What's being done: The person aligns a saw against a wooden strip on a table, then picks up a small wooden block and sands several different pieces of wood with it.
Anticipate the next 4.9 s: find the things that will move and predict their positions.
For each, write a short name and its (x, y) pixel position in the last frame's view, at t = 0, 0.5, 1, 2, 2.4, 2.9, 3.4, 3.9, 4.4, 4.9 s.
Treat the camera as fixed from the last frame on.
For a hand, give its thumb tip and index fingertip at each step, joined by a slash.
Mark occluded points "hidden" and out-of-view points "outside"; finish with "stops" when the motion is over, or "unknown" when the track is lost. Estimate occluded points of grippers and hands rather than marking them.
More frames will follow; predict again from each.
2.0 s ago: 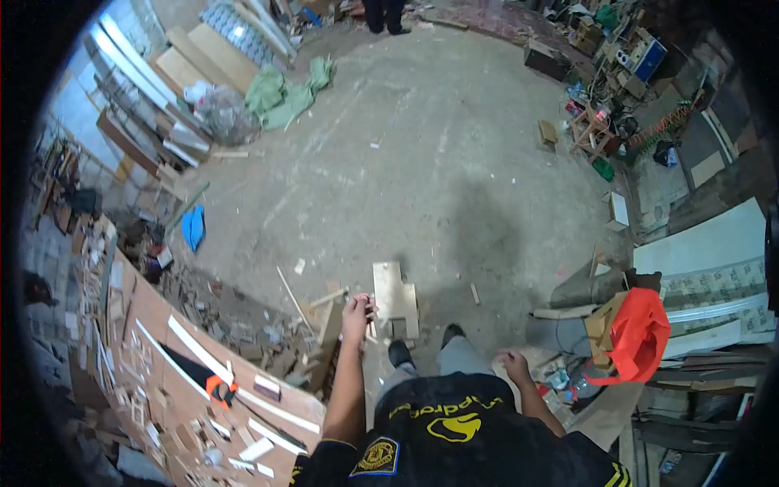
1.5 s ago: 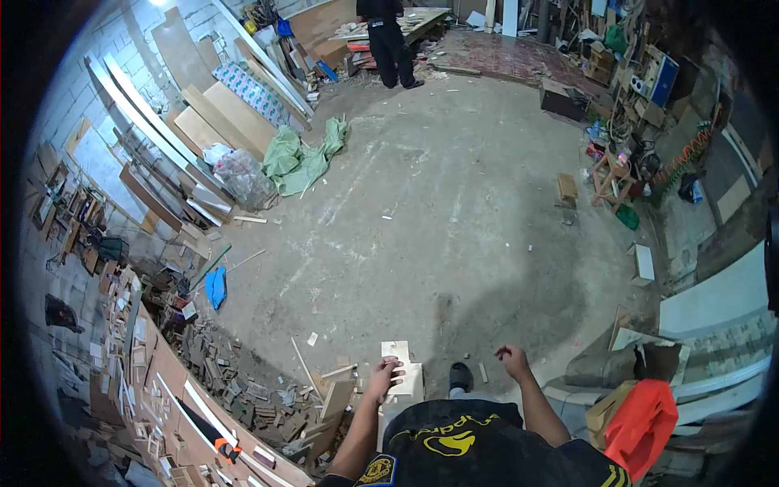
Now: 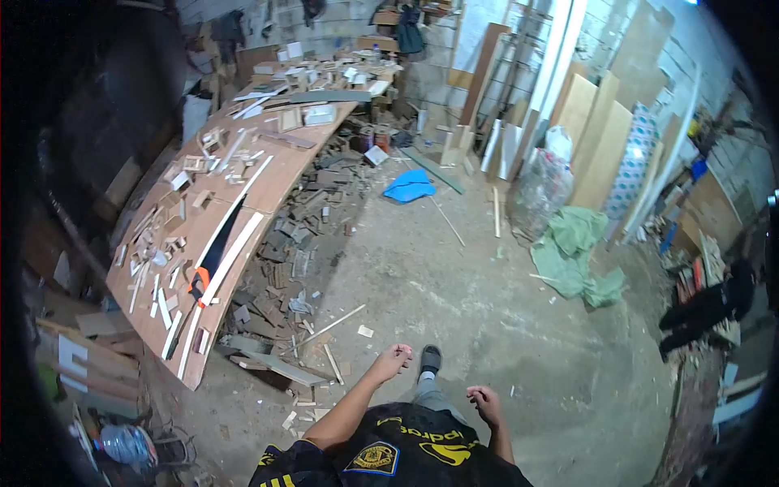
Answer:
left hand: (407, 351)/(408, 350) (350, 327)/(353, 327) (299, 308)/(301, 309) (223, 258)/(214, 260) stops
right hand: (474, 393)/(467, 391) (484, 276)/(475, 277) (405, 257)/(398, 261) (245, 206)/(237, 201) (247, 210)/(240, 206) (238, 201)/(233, 200) (238, 202)/(234, 201) (238, 198)/(234, 202) (239, 192)/(231, 193) (244, 191)/(240, 192)

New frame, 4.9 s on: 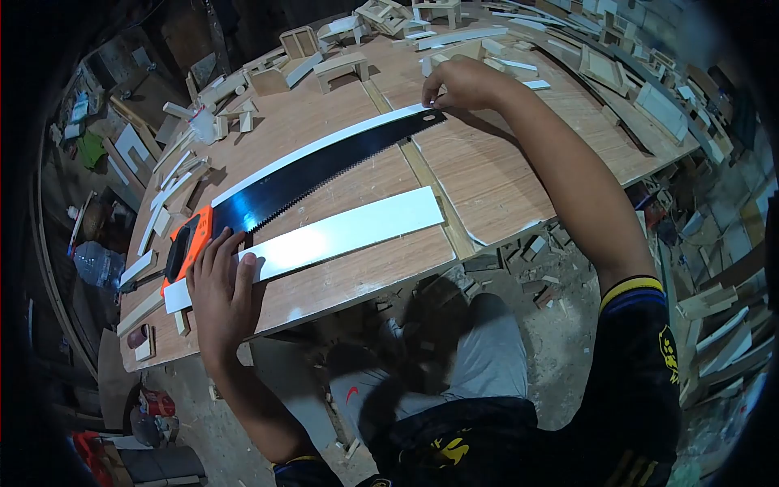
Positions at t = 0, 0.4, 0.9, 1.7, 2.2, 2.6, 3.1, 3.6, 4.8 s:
wide white wooden strip: (304, 245) (304, 245) (304, 245) (304, 245) (304, 245) (265, 257) (268, 247) (317, 225) (321, 203)
long narrow white wooden strip: (380, 119) (360, 127) (362, 125) (346, 131) (323, 142) (323, 142) (323, 142) (335, 134) (341, 132)
small white wooden block: (181, 321) (181, 321) (181, 321) (181, 321) (179, 335) (162, 342) hidden hidden (158, 335)
left hand: (247, 257)/(237, 241) (250, 262)/(235, 240) (249, 260)/(235, 241) (260, 275)/(239, 248) (179, 336)/(169, 330) (168, 348)/(158, 345) (185, 311)/(171, 298) (191, 306)/(183, 298) (204, 288)/(198, 288)
right hand: (438, 105)/(430, 101) (439, 103)/(428, 98) (446, 103)/(431, 96) (446, 102)/(427, 96) (374, 136)/(360, 119) (372, 227)/(349, 193) (371, 219)/(352, 186) (411, 131)/(404, 111) (454, 113)/(430, 90)

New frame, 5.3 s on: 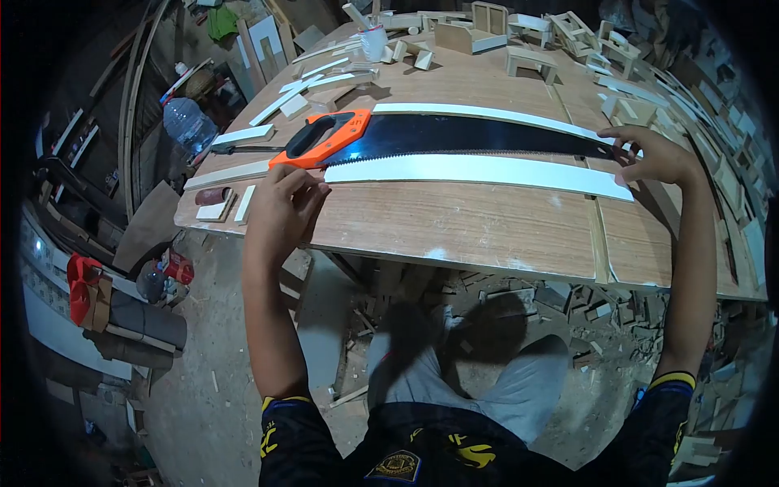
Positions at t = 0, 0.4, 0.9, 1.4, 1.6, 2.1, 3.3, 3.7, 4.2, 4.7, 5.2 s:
wide white wooden strip: (481, 169) (489, 169) (492, 165) (484, 163) (467, 165) (460, 164) (458, 164) (475, 164) (487, 163) (484, 163) (470, 163)
left hand: (325, 190)/(315, 183) (321, 185)/(316, 176) (318, 186)/(309, 187) (314, 186)/(305, 188) (309, 185)/(300, 187) (312, 189)/(303, 187) (311, 186)/(307, 171) stops
right hand: (623, 185)/(605, 133) (628, 192)/(607, 137) (620, 196)/(601, 139) (615, 186)/(606, 151) (613, 186)/(602, 152) (615, 188)/(601, 153) (617, 190)/(602, 154) (612, 190)/(600, 153) (617, 190)/(614, 156) stops

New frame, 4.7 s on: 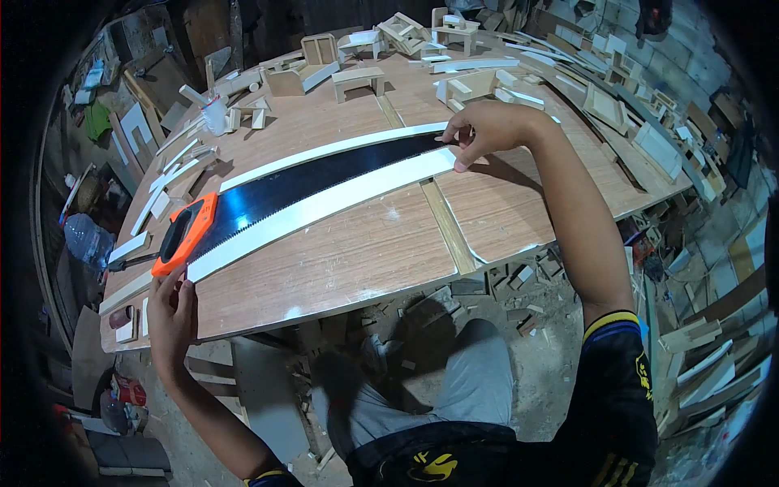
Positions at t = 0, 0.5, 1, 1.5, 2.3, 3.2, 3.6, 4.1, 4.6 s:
wide white wooden strip: (319, 206) (323, 203) (321, 199) (322, 201) (334, 210) (334, 208) (345, 205) (340, 209) (341, 150)
left hand: (185, 283)/(183, 270) (188, 284)/(183, 271) (189, 282)/(183, 268) (190, 283)/(185, 270) (204, 299)/(193, 284) (206, 302)/(184, 287) (212, 278)/(202, 263) (211, 279)/(205, 270) (190, 269)/(168, 241)
right hand: (463, 171)/(452, 140) (464, 171)/(451, 142) (463, 171)/(451, 142) (465, 170)/(452, 141) (477, 172)/(463, 145) (476, 173)/(469, 138) (470, 171)/(471, 142) (471, 175)/(466, 151) (472, 97)/(473, 92)

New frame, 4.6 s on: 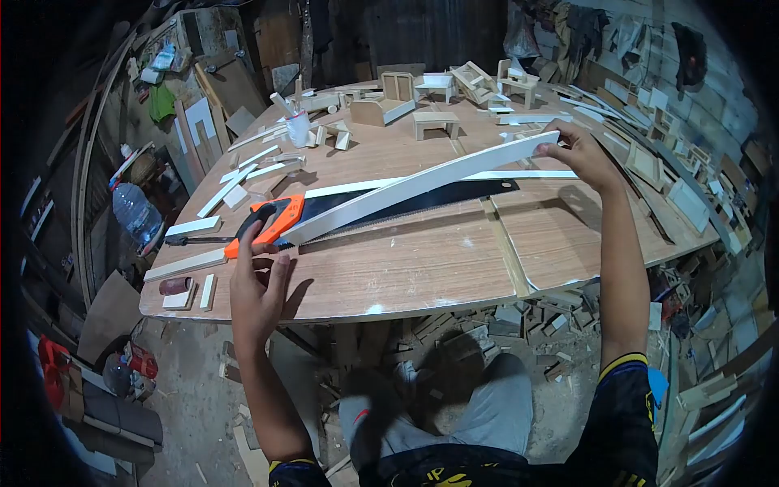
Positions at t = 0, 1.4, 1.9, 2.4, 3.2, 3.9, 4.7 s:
wide white wooden strip: (420, 183) (332, 120) stops
left hand: (281, 255)/(262, 225) (344, 319)/(339, 324) outside unknown
right hand: (538, 154)/(539, 149) (557, 427)/(542, 416) (622, 397)/(614, 404) outside/(389, 483) outside outside (136, 416)/(145, 422)

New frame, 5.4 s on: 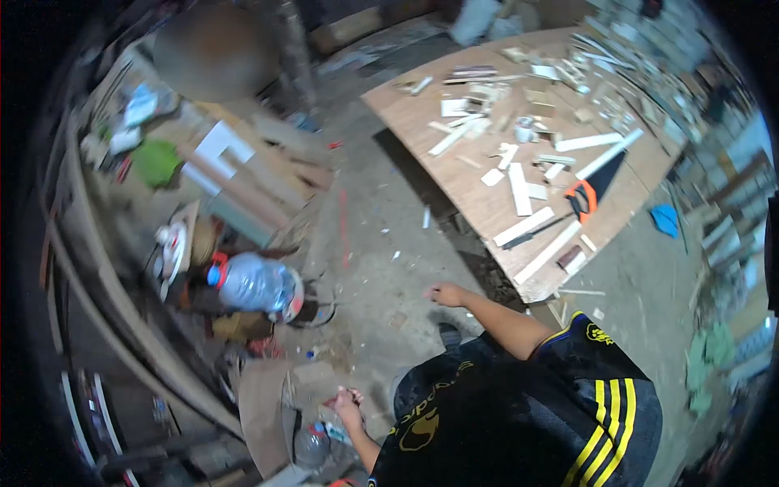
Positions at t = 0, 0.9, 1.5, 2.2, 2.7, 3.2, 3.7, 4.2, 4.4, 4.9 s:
left hand: (339, 387)/(355, 393) (363, 155)/(355, 172) (455, 176)/(431, 173) (470, 189)/(440, 161) (471, 191)/(443, 162) (477, 186)/(446, 160) unknown
right hand: (428, 296)/(426, 298) (477, 327)/(477, 323) (552, 290)/(547, 300) (555, 291)/(546, 297) (560, 288)/(551, 295) (560, 288)/(553, 295) (560, 288)/(552, 295) (558, 290)/(549, 296) (558, 289)/(551, 296) (482, 332)/(481, 332)

